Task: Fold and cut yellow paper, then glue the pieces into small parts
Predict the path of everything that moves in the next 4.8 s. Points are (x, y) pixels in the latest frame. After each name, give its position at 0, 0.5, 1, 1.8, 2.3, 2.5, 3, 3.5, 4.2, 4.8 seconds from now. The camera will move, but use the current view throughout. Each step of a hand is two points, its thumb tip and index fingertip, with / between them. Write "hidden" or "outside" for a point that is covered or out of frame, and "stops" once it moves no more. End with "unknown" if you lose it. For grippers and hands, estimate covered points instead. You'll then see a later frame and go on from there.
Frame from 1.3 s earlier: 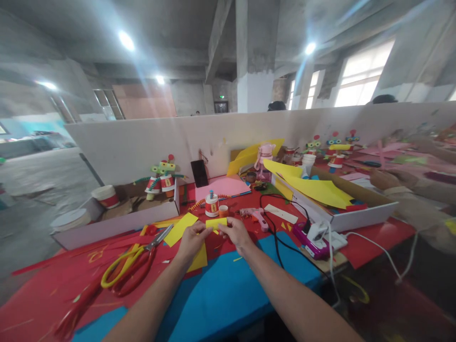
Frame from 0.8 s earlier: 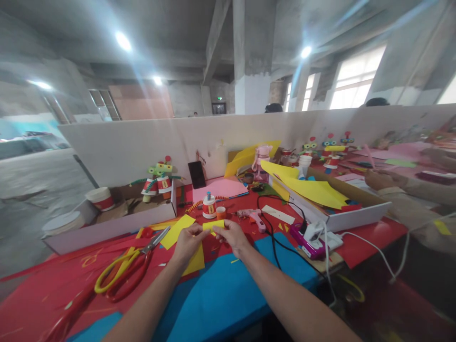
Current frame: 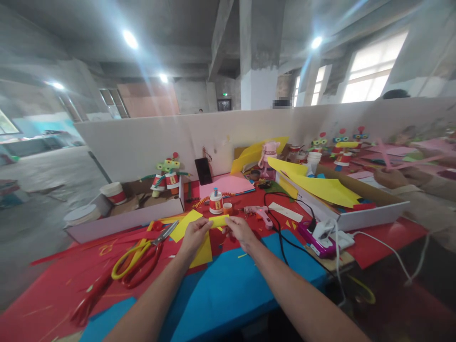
small rolled yellow paper: (219, 220) (220, 220) (218, 219) (229, 214) (224, 208) (225, 200) (235, 197) stops
scissors with yellow and red handles: (148, 247) (148, 247) (148, 247) (149, 247) (149, 247) (143, 247) (206, 211) (211, 220) stops
right hand: (222, 217)/(222, 224) (221, 218)/(222, 223) (222, 217)/(223, 220) (228, 213)/(228, 213) (224, 205)/(226, 205) (226, 199)/(227, 200) (235, 197)/(236, 197) (235, 198)/(234, 196) (233, 198)/(232, 197) (237, 195)/(237, 197)

